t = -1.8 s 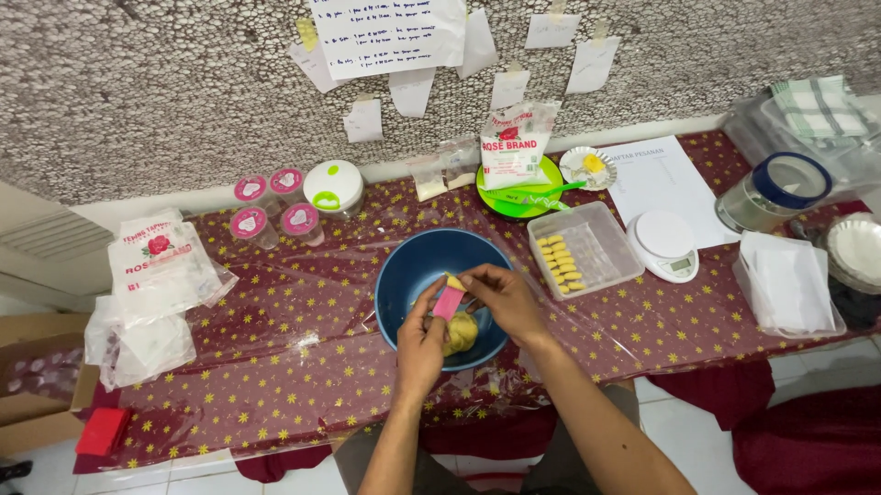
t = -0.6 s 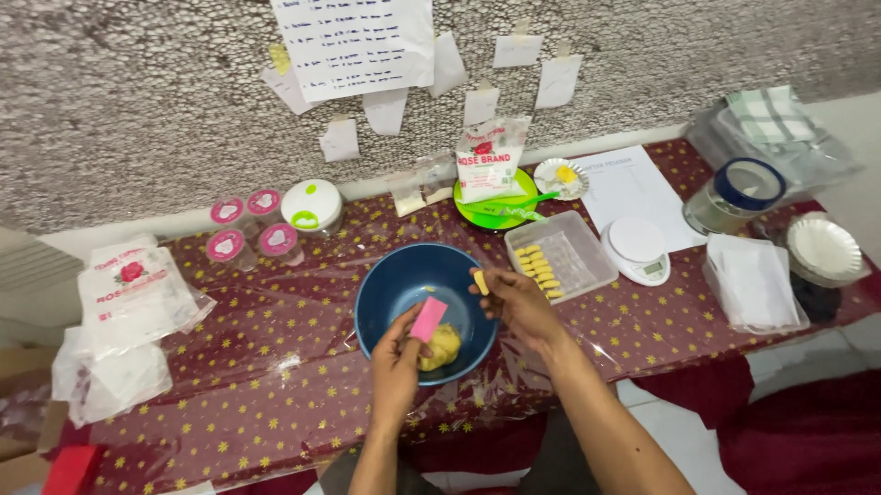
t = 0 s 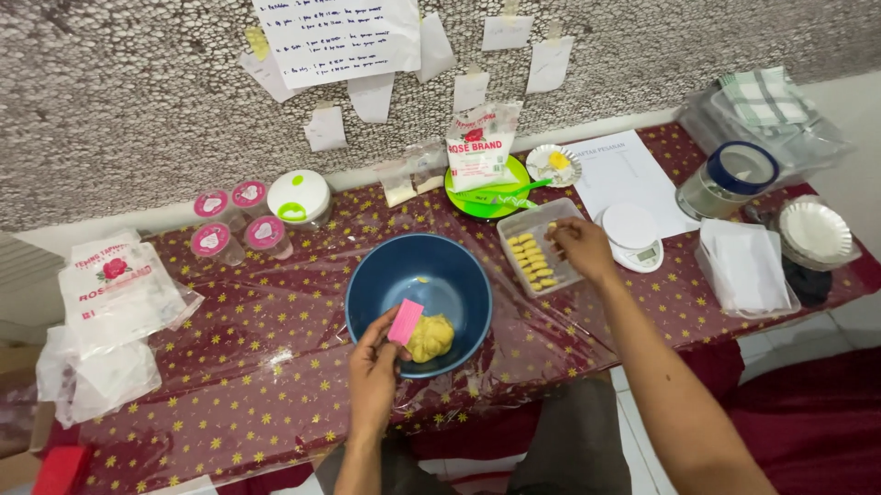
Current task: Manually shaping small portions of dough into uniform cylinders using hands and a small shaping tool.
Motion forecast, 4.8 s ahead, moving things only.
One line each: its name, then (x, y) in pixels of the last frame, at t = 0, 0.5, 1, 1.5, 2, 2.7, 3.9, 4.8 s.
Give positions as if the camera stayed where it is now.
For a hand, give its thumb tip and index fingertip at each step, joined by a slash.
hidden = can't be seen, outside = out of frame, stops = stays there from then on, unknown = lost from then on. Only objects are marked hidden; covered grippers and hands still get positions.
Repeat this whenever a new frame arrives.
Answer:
pink ridged shaping board: (405, 322) (405, 322) (406, 321) (406, 323) (406, 323) (400, 301) (425, 304) (425, 303)
small yellow dough piece: (552, 228) hidden hidden hidden (535, 232) stops
left hand: (395, 348)/(396, 310) (395, 347)/(398, 309) (396, 348)/(398, 308) (397, 349)/(397, 310) (396, 351)/(396, 312) (393, 324)/(383, 285) (427, 331)/(433, 309) (436, 332)/(426, 325)
right hand: (554, 234)/(551, 230) (548, 234)/(541, 223) (543, 234)/(534, 226) (542, 234)/(536, 226) (543, 235)/(537, 226) (469, 264)/(462, 256) (439, 335)/(443, 327) (439, 318)/(433, 313)

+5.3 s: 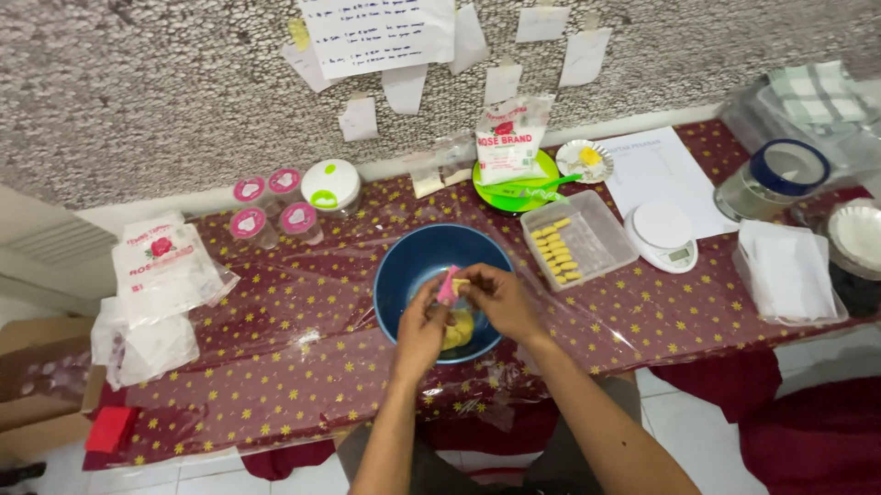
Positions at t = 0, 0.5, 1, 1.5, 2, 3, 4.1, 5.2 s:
pink ridged shaping board: (447, 286) (445, 308) (463, 289) (458, 288) (460, 289) (456, 288) (464, 287) (468, 286)
left hand: (443, 307)/(446, 281) (436, 298)/(450, 282) (459, 310)/(457, 288) (446, 303)/(443, 286) (444, 300)/(445, 292) (442, 302)/(440, 292) (448, 301)/(450, 298) (450, 300)/(452, 299)
right hand: (460, 288)/(457, 279) (449, 298)/(450, 288) (455, 297)/(455, 267) (449, 310)/(450, 266) (447, 304)/(451, 272) (453, 305)/(449, 268) (457, 292)/(457, 273) (463, 290)/(462, 279)

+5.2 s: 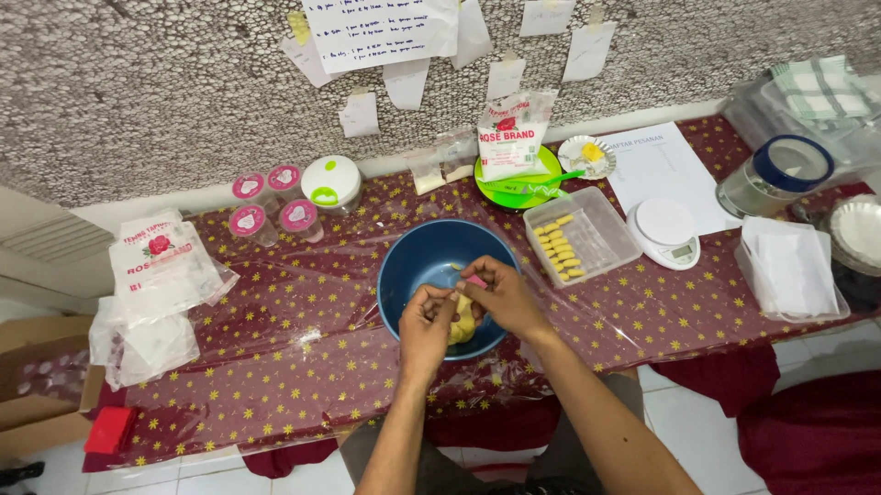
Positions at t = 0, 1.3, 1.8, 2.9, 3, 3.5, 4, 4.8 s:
pink ridged shaping board: (471, 283) (463, 286) (465, 284) (455, 295) (455, 295) (457, 292) (462, 287) (455, 299)

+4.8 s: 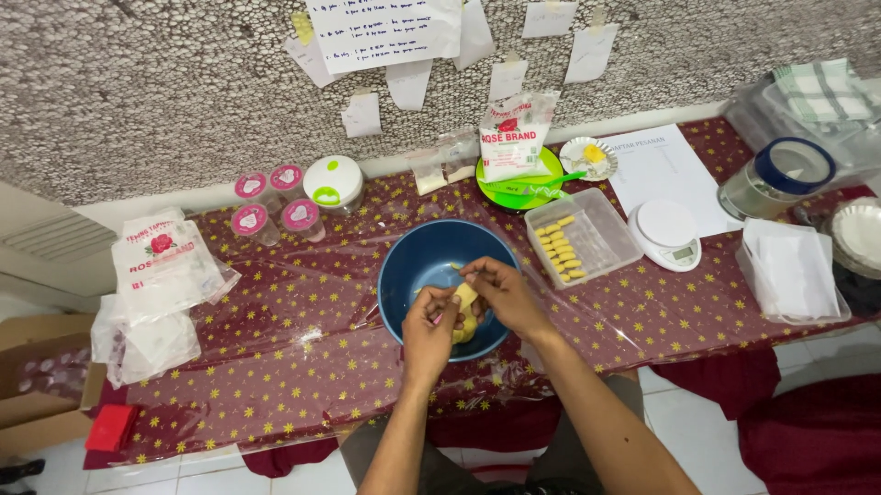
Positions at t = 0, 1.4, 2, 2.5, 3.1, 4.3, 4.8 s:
pink ridged shaping board: (456, 300) (455, 295) (461, 286) (467, 285) (458, 295) (454, 296) (463, 287)

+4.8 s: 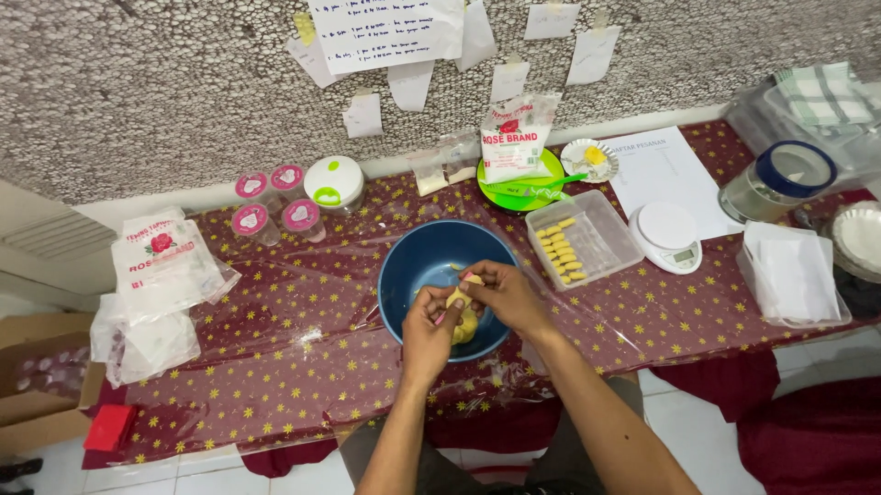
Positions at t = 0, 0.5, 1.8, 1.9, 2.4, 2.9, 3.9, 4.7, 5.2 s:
pink ridged shaping board: (464, 287) (455, 294) (456, 296) (458, 296) (455, 289) (457, 290) (456, 294) (450, 303) (456, 290)
small yellow dough piece: (458, 297) (460, 292) (460, 291) (462, 291) (458, 282) (461, 283) (460, 287) (462, 275) (465, 273)
left hand: (459, 304)/(455, 294) (449, 302)/(449, 292) (458, 307)/(453, 289) (454, 301)/(454, 288) (441, 297)/(445, 285) (446, 301)/(450, 283) (445, 299)/(447, 289) (441, 303)/(448, 279) (445, 315)/(449, 275)
right hand: (464, 288)/(462, 278) (466, 276)/(460, 278) (469, 273)/(463, 284) (469, 272)/(463, 283) (452, 304)/(452, 262) (460, 286)/(456, 261) (470, 267)/(463, 280) (446, 293)/(463, 257) (457, 279)/(471, 255)

